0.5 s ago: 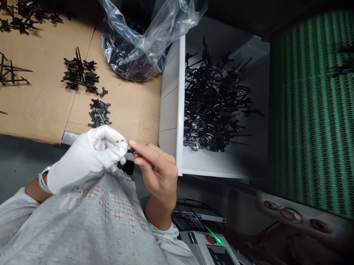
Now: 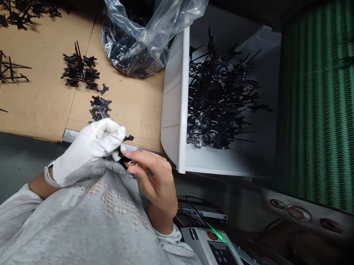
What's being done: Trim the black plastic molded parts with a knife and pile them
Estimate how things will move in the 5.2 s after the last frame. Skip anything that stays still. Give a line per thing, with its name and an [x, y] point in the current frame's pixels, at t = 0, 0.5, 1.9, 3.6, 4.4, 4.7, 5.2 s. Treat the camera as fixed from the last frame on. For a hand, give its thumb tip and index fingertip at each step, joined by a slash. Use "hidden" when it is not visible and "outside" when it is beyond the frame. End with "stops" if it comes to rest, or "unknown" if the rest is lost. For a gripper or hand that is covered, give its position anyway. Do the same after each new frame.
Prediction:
utility knife: [132, 163] [130, 154] [152, 132] [150, 147] [159, 153] [142, 151] [142, 154]
black plastic molded part: [124, 147] [126, 145] [144, 124] stops
black plastic molded part: hidden hidden hidden [128, 136] [131, 140] [127, 139] [129, 144]
left hand: [144, 131]/[117, 139] [145, 130]/[118, 140] [100, 116]/[101, 116] unknown
right hand: [126, 167]/[120, 156] [126, 160]/[122, 151] [145, 131]/[145, 126] [134, 139]/[134, 139] [139, 145]/[130, 134] [142, 155]/[139, 126] [144, 148]/[146, 127]

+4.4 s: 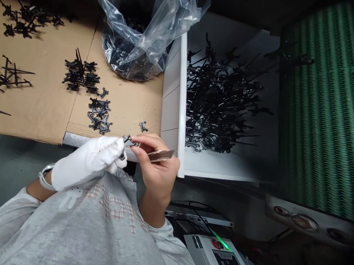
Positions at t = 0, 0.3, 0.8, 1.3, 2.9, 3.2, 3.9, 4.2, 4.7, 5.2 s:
utility knife: [155, 157] [138, 154] [137, 157] [127, 161] [139, 159] [138, 163] [151, 160] [157, 155] [158, 146] [153, 131]
black plastic molded part: [127, 144] [124, 143] [126, 148] [126, 138] hidden hidden [135, 154] [132, 153] [138, 136] [148, 128]
left hand: [128, 145]/[120, 162] [120, 143]/[115, 161] [123, 148]/[113, 167] [128, 138]/[117, 152] unknown
right hand: [135, 148]/[127, 138] [138, 158]/[134, 130] [141, 152]/[140, 131] [125, 166]/[118, 150] [132, 164]/[131, 133] [131, 167]/[130, 140] [138, 174]/[131, 144] [141, 149]/[131, 143] [142, 134]/[143, 133] [149, 129]/[150, 124]

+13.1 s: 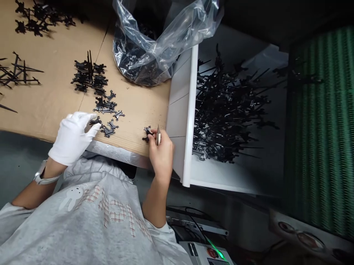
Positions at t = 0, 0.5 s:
left hand: [100, 124]/[98, 119] [112, 125]/[110, 121]

